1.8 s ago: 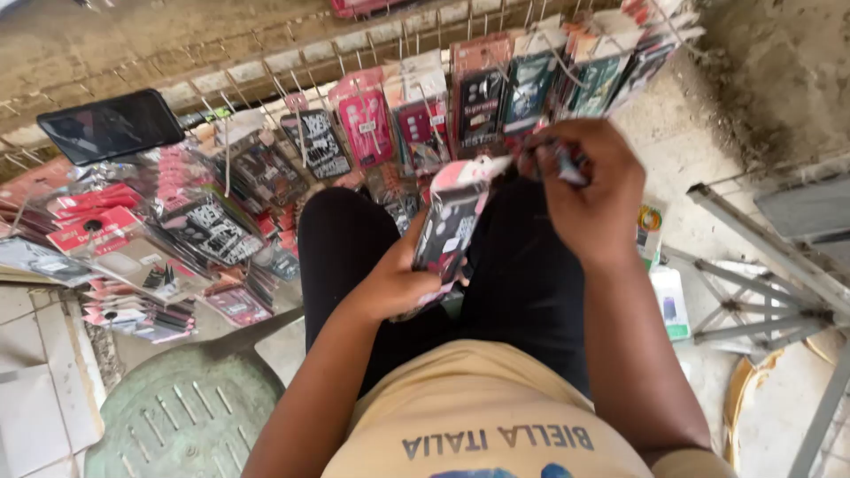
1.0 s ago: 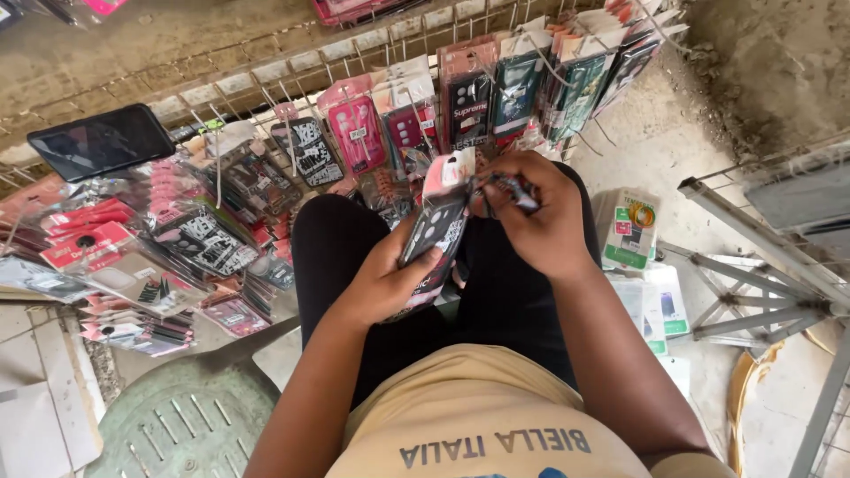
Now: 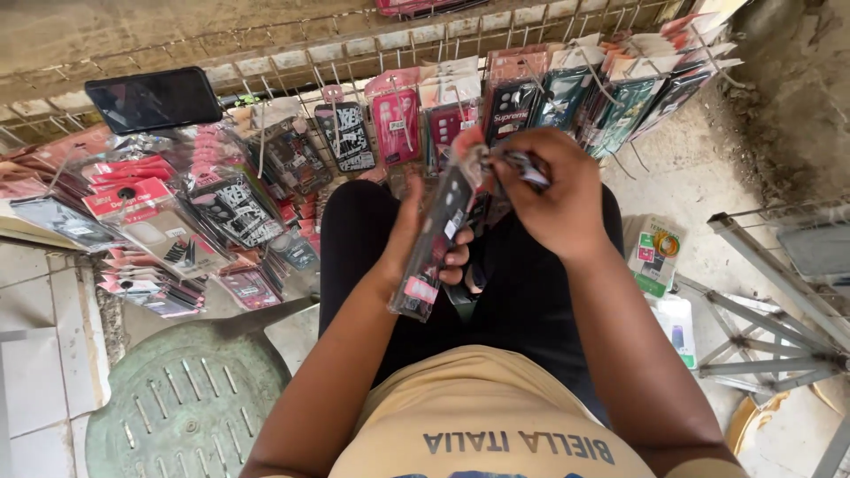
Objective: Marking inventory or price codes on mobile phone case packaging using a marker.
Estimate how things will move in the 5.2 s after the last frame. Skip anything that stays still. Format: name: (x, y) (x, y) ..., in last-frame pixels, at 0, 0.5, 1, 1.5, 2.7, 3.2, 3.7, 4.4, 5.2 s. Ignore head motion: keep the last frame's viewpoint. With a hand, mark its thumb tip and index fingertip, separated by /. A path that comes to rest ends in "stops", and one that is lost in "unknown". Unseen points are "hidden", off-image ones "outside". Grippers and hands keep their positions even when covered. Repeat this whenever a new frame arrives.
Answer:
black phone case in packaging: (440, 236) (428, 215) (417, 216) (447, 237) (423, 242) (428, 232) (462, 191) (698, 154) (673, 164)
small patterned cloth: (522, 166) (455, 305) (490, 276) (492, 236) (490, 248) (440, 302) (514, 279) (684, 212) (659, 213)
left hand: (408, 171)/(467, 211) (442, 163)/(422, 150) (416, 204)/(407, 182) (440, 189)/(447, 173) (416, 176)/(429, 198) (421, 165)/(419, 169) (451, 148)/(401, 134) (518, 294)/(527, 281) (516, 301)/(530, 277)
right hand: (498, 167)/(499, 153) (452, 291)/(428, 279) (484, 272)/(472, 266) (482, 229)/(466, 217) (472, 260)/(465, 245) (433, 297)/(419, 287) (498, 289)/(491, 258) (687, 204)/(696, 182) (662, 210)/(670, 191)

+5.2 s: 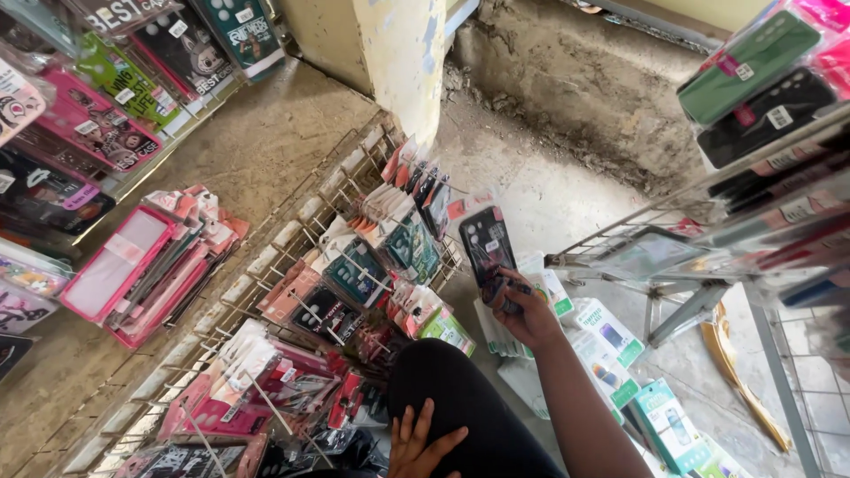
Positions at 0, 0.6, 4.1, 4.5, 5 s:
black phone case in packaging: (487, 248) (467, 229) hidden hidden (411, 313)
pink phone case in packaging: (117, 263) (117, 263) (88, 306) (117, 387) (373, 477)
small patterned cloth: (510, 295) (490, 272) (97, 297) (169, 402) outside
left hand: (463, 471)/(460, 429) (462, 472)/(461, 431) (447, 428)/(462, 401) (396, 445)/(409, 416) (384, 464)/(390, 432)
right hand: (510, 292)/(504, 269) (488, 266)/(479, 246) (111, 304)/(95, 296) (164, 408)/(133, 405) outside

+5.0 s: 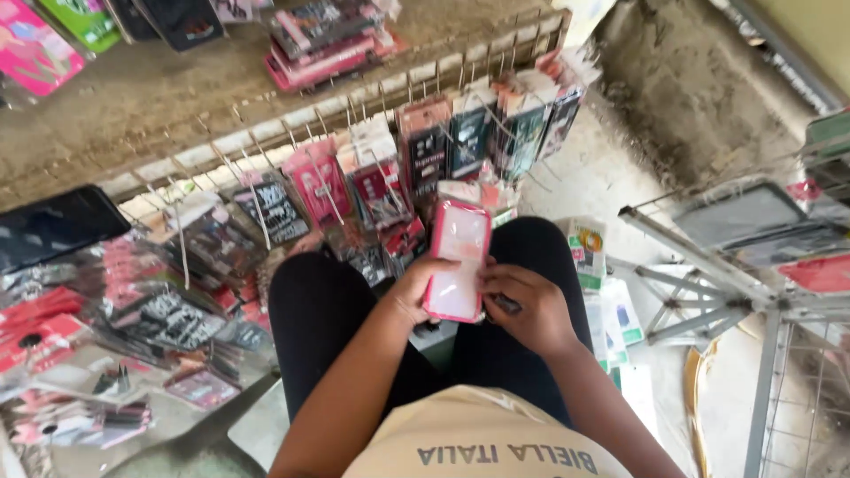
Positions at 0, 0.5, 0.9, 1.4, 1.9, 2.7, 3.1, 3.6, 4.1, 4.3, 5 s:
pink phone case in packaging: (457, 260) (432, 264) (446, 263) (459, 265) (438, 261) (463, 255) (471, 265) (473, 253) (448, 264) (431, 258) (412, 261)
small patterned cloth: (502, 301) (500, 268) (500, 268) (497, 276) (493, 278) (502, 273) (512, 264) (533, 250) (503, 258) (479, 280) (456, 316)
left hand: (460, 262)/(466, 249) (445, 262)/(440, 250) (455, 284)/(446, 254) (482, 288)/(466, 255) (446, 257)/(430, 237) (454, 233)/(461, 222) (461, 255)/(463, 227) (468, 272)/(476, 236) (433, 251)/(437, 231) (401, 238)/(433, 238) (410, 217)/(412, 236)
right hand: (478, 295)/(475, 288) (502, 256)/(500, 251) (483, 283)/(498, 259) (485, 270)/(497, 268) (471, 292)/(478, 267) (478, 278)/(485, 255) (484, 264)/(493, 239) (516, 248)/(512, 224) (487, 261)/(484, 244) (467, 284)/(461, 271) (452, 309)/(433, 287)

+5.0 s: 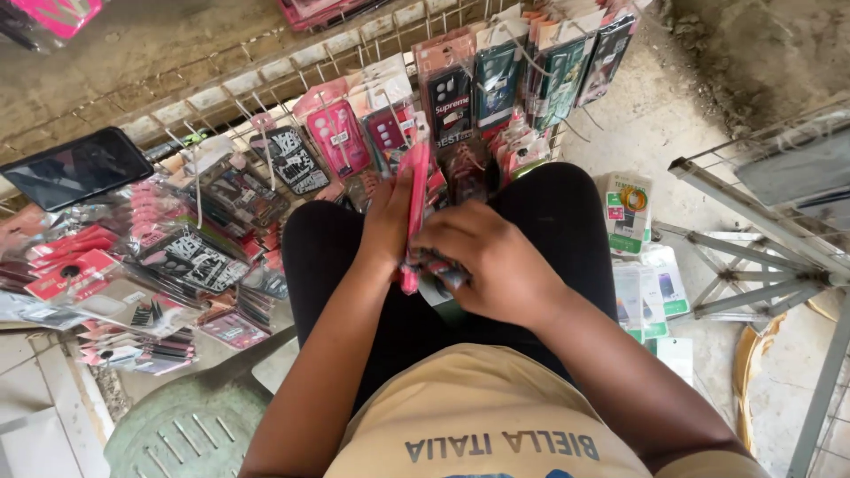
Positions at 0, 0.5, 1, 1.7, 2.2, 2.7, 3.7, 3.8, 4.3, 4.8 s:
pink phone case in packaging: (416, 215) (401, 203) (423, 217) (424, 222) (406, 217) (427, 261) (511, 151) (579, 104) (641, 115) (626, 119)
small patterned cloth: (442, 270) (479, 234) (445, 253) (466, 215) (472, 246) (446, 212) (544, 238) (581, 201) (634, 178) (626, 173)
left hand: (412, 166)/(417, 189) (403, 186)/(395, 167) (386, 168)/(434, 167) (450, 233)/(447, 210) (405, 191)/(399, 184) (434, 199)/(434, 195) (552, 151)/(556, 92) (607, 155)/(585, 83) (465, 260)/(478, 231) (477, 250)/(487, 224)
right hand: (440, 262)/(416, 237) (466, 242)/(461, 213) (440, 243)/(439, 226) (451, 195)/(450, 184) (453, 250)/(447, 238) (440, 217)/(424, 193) (553, 239)/(532, 200) (599, 199)/(583, 159) (640, 172)/(646, 145) (627, 164)/(631, 141)

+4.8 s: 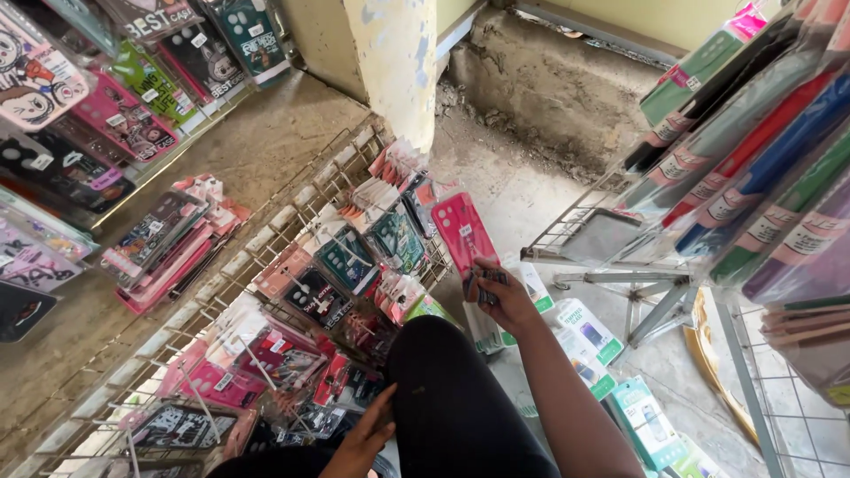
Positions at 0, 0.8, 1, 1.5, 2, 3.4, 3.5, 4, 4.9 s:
pink phone case in packaging: (466, 239) (429, 210) stops
sticker-print clear phone case in packaging: (154, 232) (154, 232) (154, 232) (174, 229) (182, 372) outside outside (315, 473) outside
small patterned cloth: (486, 287) (412, 355) (410, 347) (393, 351) (395, 358) outside outside (328, 477) (356, 459)
left hand: (395, 425)/(398, 387) (182, 326)/(181, 315) (166, 264)/(129, 238) (183, 275)/(136, 243) (169, 398)/(166, 369) outside/(272, 458) outside/(293, 459) outside/(293, 436) outside/(287, 460)
right hand: (482, 281)/(477, 259) (401, 359)/(395, 346) (398, 352)/(392, 339) (383, 357)/(381, 342) (385, 364)/(385, 348) outside outside outside/(293, 463) (343, 473)/(333, 457)

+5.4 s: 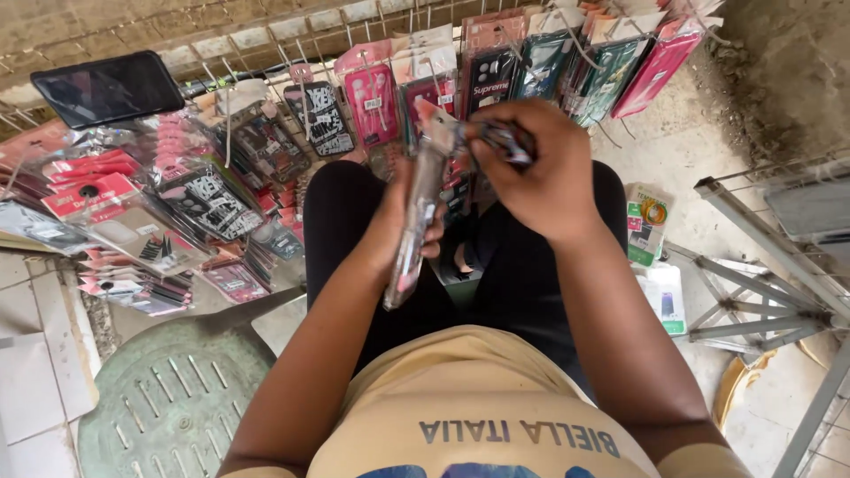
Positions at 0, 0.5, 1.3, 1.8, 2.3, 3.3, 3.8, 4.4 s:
sticker-print clear phone case in packaging: (417, 219) (417, 191) (445, 222) (451, 197) (435, 210) (429, 221) (523, 137) (679, 144)
small patterned cloth: (502, 141) (460, 253) (483, 203) (507, 177) (501, 204) (448, 290) (544, 222) (668, 194)
left hand: (402, 160)/(441, 192) (422, 154)/(411, 158) (432, 166)/(443, 171) (462, 210)/(461, 186) (446, 193)/(439, 194) (434, 159)/(426, 149) (504, 166)/(500, 135) (509, 303)/(527, 272)
right hand: (467, 159)/(468, 133) (464, 255)/(443, 230) (458, 209)/(461, 194) (476, 175)/(478, 157) (481, 205)/(479, 198) (440, 291)/(435, 276) (538, 229)/(536, 197) (674, 184)/(670, 172)

